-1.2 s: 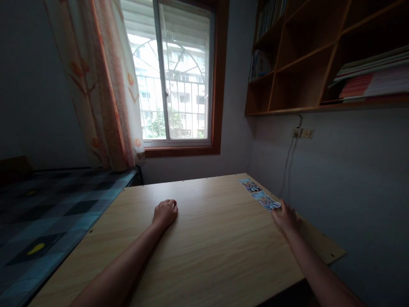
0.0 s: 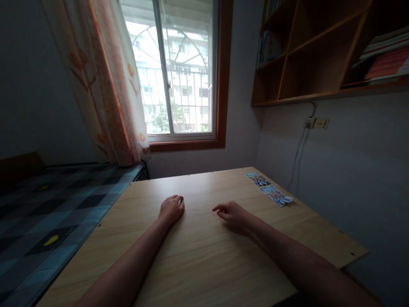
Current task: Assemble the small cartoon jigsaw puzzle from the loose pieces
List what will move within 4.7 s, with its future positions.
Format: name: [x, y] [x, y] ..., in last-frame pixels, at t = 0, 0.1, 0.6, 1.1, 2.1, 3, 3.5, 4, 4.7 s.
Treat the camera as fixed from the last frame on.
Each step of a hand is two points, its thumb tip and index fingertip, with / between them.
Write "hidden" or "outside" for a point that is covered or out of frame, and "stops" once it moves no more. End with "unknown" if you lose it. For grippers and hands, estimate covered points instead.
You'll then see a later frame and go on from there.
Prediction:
left hand: [182, 202]/[184, 200] [182, 202]/[184, 200] [184, 202]/[185, 200] [183, 203]/[184, 198] [183, 204]/[184, 200] [122, 207]/[110, 212] unknown
right hand: [219, 214]/[213, 212] [218, 213]/[212, 212] [216, 220]/[210, 221] [215, 223]/[209, 223] [217, 224]/[210, 225] [217, 220]/[210, 222] [217, 219]/[212, 220] [218, 219]/[213, 220] [220, 209]/[218, 205]

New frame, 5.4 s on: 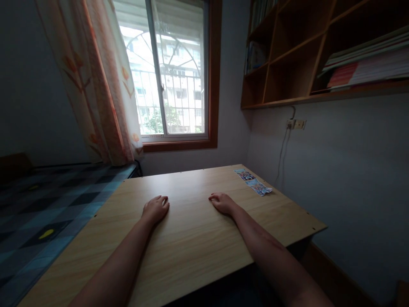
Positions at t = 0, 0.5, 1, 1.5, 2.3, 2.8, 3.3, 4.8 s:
cartoon puzzle sheet with curled edge: [259, 187] [259, 187] [259, 187] [260, 188] [258, 189] [242, 193] [215, 201] [203, 216]
right hand: [213, 202]/[208, 200] [213, 202]/[209, 201] [238, 187]/[236, 180] [243, 191]/[248, 185] [241, 191]/[244, 185] [229, 196]/[227, 191] [207, 204]/[202, 202] [217, 198]/[214, 197]

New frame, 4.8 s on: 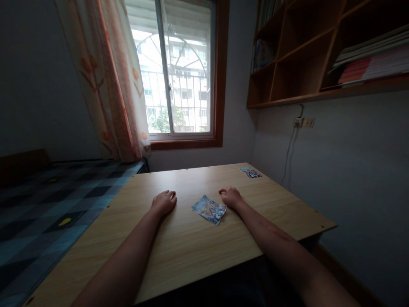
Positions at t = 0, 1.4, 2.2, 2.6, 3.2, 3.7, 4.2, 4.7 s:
flat cartoon puzzle sheet: [251, 172] [252, 172] [249, 171] [242, 172] [222, 182] stops
left hand: [175, 197]/[175, 193] [175, 192]/[173, 193] [152, 181]/[148, 180] unknown
right hand: [223, 194]/[219, 193] [244, 180]/[248, 174] [244, 172]/[249, 169] [239, 174]/[242, 171] [219, 185]/[221, 180] stops

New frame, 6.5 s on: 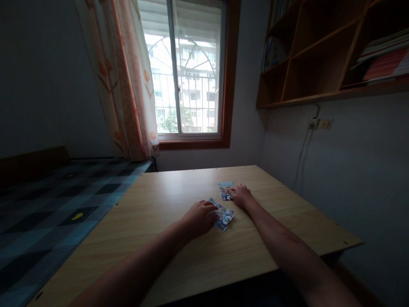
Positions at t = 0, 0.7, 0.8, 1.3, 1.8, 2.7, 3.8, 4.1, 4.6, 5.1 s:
cartoon puzzle sheet with curled edge: [219, 214] [226, 237] [225, 239] [222, 246] stops
flat cartoon puzzle sheet: [228, 190] [226, 193] [222, 194] [209, 206] stops
left hand: [217, 215]/[220, 212] [222, 236]/[227, 237] [221, 234]/[225, 237] [201, 197]/[203, 198] [194, 193]/[194, 193] [198, 196]/[197, 195] stops
right hand: [229, 190]/[229, 190] [227, 193]/[226, 191] [225, 195]/[223, 193] [213, 207]/[208, 204] [214, 198]/[212, 189] [212, 193]/[209, 191] [205, 200]/[201, 196] stops

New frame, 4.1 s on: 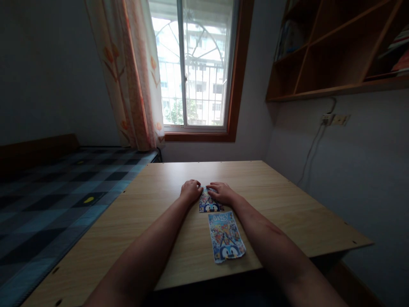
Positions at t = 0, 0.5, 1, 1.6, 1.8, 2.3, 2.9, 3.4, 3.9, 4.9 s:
left hand: [202, 188]/[200, 186] [202, 188]/[201, 187] [202, 187]/[200, 187] [202, 187]/[200, 186] [201, 187]/[201, 185] [200, 186]/[202, 186] [199, 186]/[203, 185] [199, 186]/[202, 185] [199, 184]/[201, 184] [195, 183]/[197, 183]

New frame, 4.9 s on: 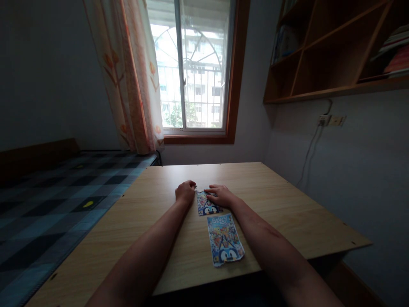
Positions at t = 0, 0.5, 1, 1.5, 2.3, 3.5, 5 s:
left hand: [194, 185]/[196, 185] [199, 189]/[201, 189] [201, 190]/[201, 191] [191, 184]/[192, 185] [193, 184]/[193, 185] [194, 191]/[192, 190] [190, 189]/[189, 189]
right hand: [207, 197]/[204, 191] [207, 197]/[204, 191] [207, 197]/[204, 191] [207, 197]/[205, 190] [207, 196]/[205, 189] [220, 190]/[222, 185] [220, 188]/[219, 185]

